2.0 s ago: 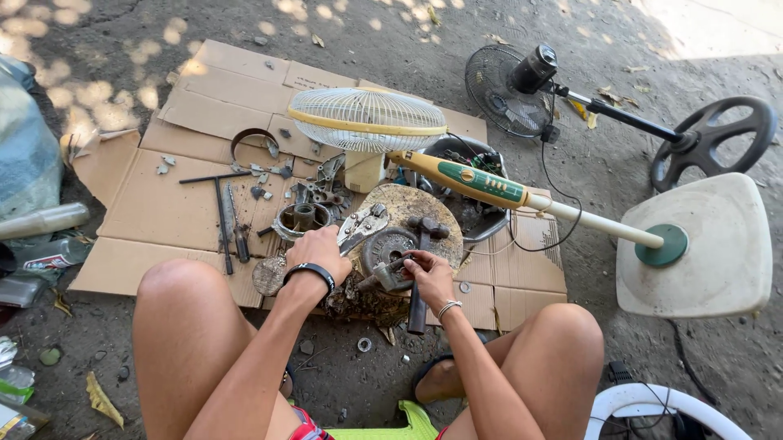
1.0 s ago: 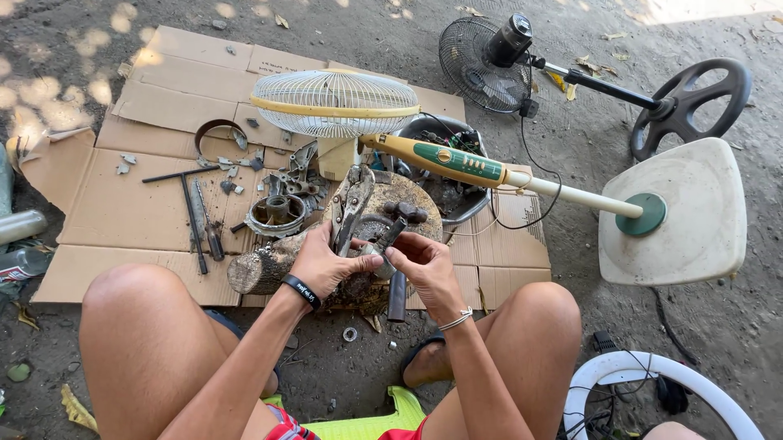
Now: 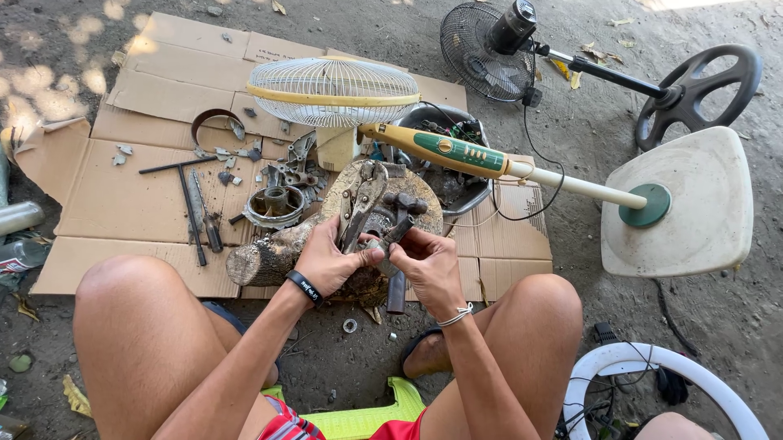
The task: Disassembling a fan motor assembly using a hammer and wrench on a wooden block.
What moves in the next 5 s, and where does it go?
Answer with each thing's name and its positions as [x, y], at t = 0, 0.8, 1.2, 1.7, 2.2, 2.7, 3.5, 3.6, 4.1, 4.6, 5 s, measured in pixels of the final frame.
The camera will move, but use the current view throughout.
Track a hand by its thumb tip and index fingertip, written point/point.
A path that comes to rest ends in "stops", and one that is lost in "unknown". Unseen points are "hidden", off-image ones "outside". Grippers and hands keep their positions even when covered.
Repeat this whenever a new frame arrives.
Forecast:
silver locking pliers: [358, 207] [359, 206] [359, 207] [366, 215] [358, 210] [374, 226] [339, 215] [342, 215] [332, 212] [327, 222] [323, 227]
metal shaft with silver cylindrical housing: [377, 249] [379, 262] [376, 257] [390, 265] [384, 263] [385, 259] [372, 265] [364, 271] [360, 268] [363, 274] [364, 275]
left hand: [386, 254]/[370, 233] [375, 254]/[359, 238] [381, 257]/[361, 235] [385, 253]/[366, 250] [386, 261]/[361, 244] [388, 264]/[369, 247] [376, 262]/[350, 244] [370, 267]/[346, 244] [361, 257]/[341, 237] [364, 261]/[341, 250] [364, 262]/[342, 256]
right hand: [394, 249]/[394, 231] [390, 254]/[390, 233] [397, 232]/[395, 227] [411, 227]/[404, 226] [407, 232]/[396, 234] [406, 230]/[394, 233] [387, 234]/[380, 233] [382, 248]/[382, 218] [378, 254]/[378, 245] [380, 255]/[378, 253] [381, 259]/[379, 254]

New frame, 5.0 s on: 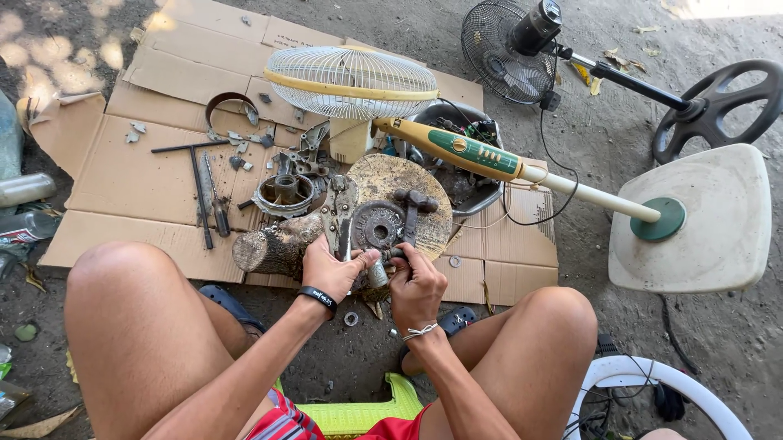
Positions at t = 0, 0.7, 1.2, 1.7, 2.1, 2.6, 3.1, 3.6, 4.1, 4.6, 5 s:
silver locking pliers: [339, 216] [329, 206] [350, 209] [354, 213] [363, 223] [359, 227] [360, 228] [360, 229] [362, 224] [368, 239] [368, 239]
ball-peen hammer: [411, 229] [411, 229] [411, 229] [411, 229] [411, 229] [411, 229] [418, 226] [417, 233] [423, 240] stops
metal shaft with silver cylindrical housing: [377, 268] [372, 247] [373, 233] [371, 220] [379, 222] stops
left hand: [377, 254]/[355, 247] [357, 240]/[336, 234] [363, 242]/[351, 243] [358, 252]/[351, 249] [360, 261]/[354, 258] [333, 264]/[341, 258] [328, 255]/[336, 253] [334, 254]/[332, 249] [335, 254]/[338, 244] [337, 262]/[339, 253] [336, 262]/[338, 251]
right hand: [395, 252]/[394, 247] [392, 246]/[391, 238] [387, 246]/[392, 240] [375, 249]/[384, 247] [365, 256]/[374, 244] [392, 254]/[411, 236] [389, 262]/[414, 238] [399, 267]/[405, 266] [404, 273]/[406, 280] [400, 274]/[402, 279] [407, 275]/[418, 268]

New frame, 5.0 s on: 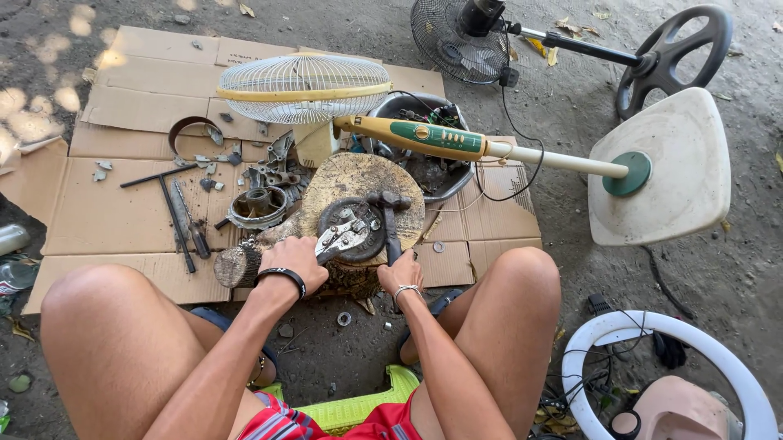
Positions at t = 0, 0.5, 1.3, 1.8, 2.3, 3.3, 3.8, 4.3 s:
silver locking pliers: [339, 241] [341, 236] [341, 240] [339, 237] [334, 241] [331, 241] [317, 251] [313, 231]
ball-peen hammer: [391, 233] [404, 223] [384, 272] [395, 283] [438, 246] [447, 235] [372, 297] [381, 256]
metal shaft with silver cylindrical housing: [350, 218] [351, 213] [347, 217] [355, 218] [347, 217] [345, 214] [336, 165] hidden
left hand: [309, 269]/[312, 257] [315, 264]/[314, 256] [317, 268]/[310, 263] [312, 269]/[301, 264] [305, 269]/[296, 262] [303, 273]/[292, 266] [293, 276]/[286, 270] [287, 267]/[289, 255]
right hand: [389, 271]/[400, 262] [389, 254]/[390, 257] [380, 316]/[384, 330] [389, 321]/[387, 328] [399, 288]/[408, 311] [401, 276]/[409, 306] [374, 336]/[375, 335] [379, 291]/[386, 289]

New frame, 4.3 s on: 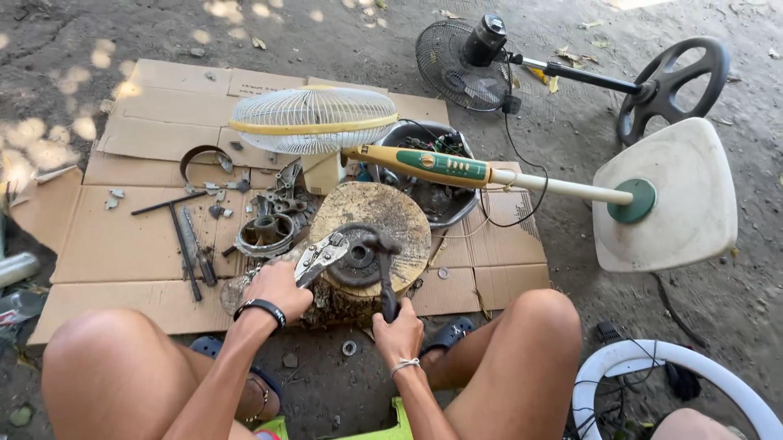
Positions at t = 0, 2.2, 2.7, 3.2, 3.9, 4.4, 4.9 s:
silver locking pliers: [319, 258] hidden hidden [301, 267] [319, 251] [333, 264] [343, 278]
ball-peen hammer: [385, 280] hidden [380, 293] [380, 293] [380, 289] [420, 285] [392, 289]
metal shaft with silver cylindrical housing: hidden hidden hidden [365, 174] [359, 271] stops
right hand: [384, 317]/[391, 315] [378, 184]/[391, 195] [373, 201]/[379, 193] [390, 200]/[387, 205] [367, 319]/[385, 314] [399, 306]/[404, 326] [377, 322]/[383, 327]

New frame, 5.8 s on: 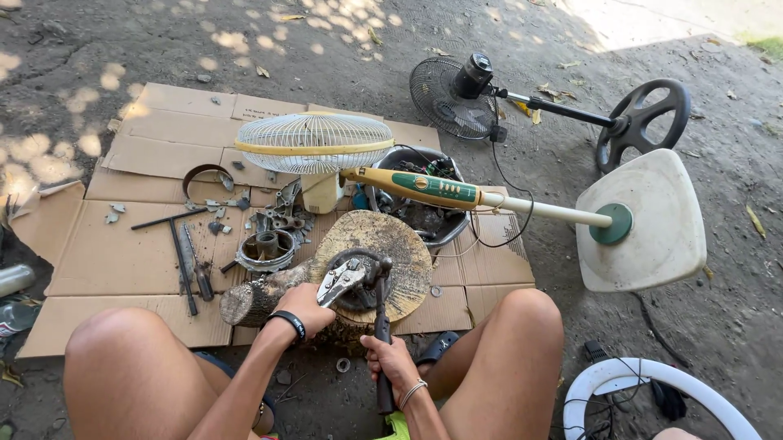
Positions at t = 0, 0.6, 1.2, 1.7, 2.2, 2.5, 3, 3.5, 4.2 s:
silver locking pliers: [339, 281] [334, 279] [340, 283] [345, 288] [353, 289] [345, 281] [338, 281] [336, 274] [341, 274]
ball-peen hammer: [380, 312] [372, 314] [363, 317] [362, 316] [362, 316] [363, 315] [363, 317] [366, 317] [382, 314]
left hand: [321, 316]/[324, 315] [322, 313]/[316, 313] [324, 317]/[319, 316] [327, 324]/[319, 314] [330, 322]/[323, 310] [320, 315]/[320, 306] [316, 315]/[315, 309] [314, 309]/[312, 303] [324, 308]/[313, 296]
right hand: [366, 339]/[373, 346] [357, 341]/[363, 346] [346, 345]/[351, 348] [345, 345]/[351, 349] [346, 346]/[352, 351] [347, 345]/[353, 350] [348, 345]/[352, 351] [358, 346]/[361, 344] [371, 334]/[372, 351]

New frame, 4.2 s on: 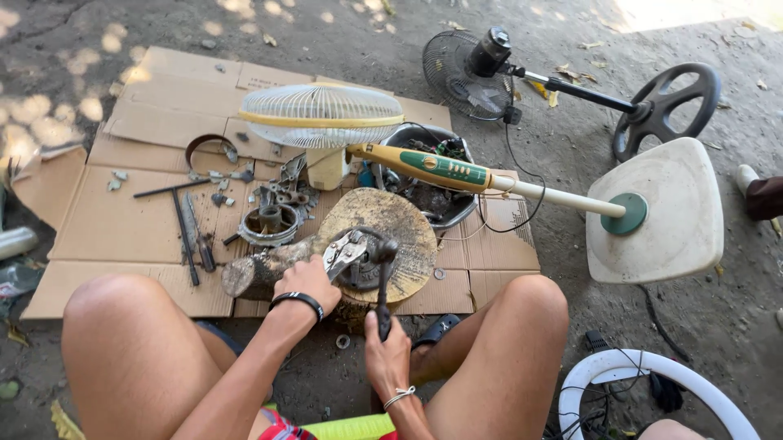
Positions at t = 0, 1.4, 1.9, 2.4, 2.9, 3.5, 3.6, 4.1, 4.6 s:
silver locking pliers: [344, 254] [328, 243] [324, 242] [328, 245] [334, 257] [334, 251] [335, 250] [329, 248] [336, 251]
left hand: [326, 288]/[315, 274] [317, 280]/[305, 277] [313, 279]/[302, 277] [313, 279]/[310, 279] [312, 291]/[313, 284] [312, 285]/[310, 269] [314, 283]/[310, 266] [300, 280]/[305, 258] [305, 279]/[312, 255]

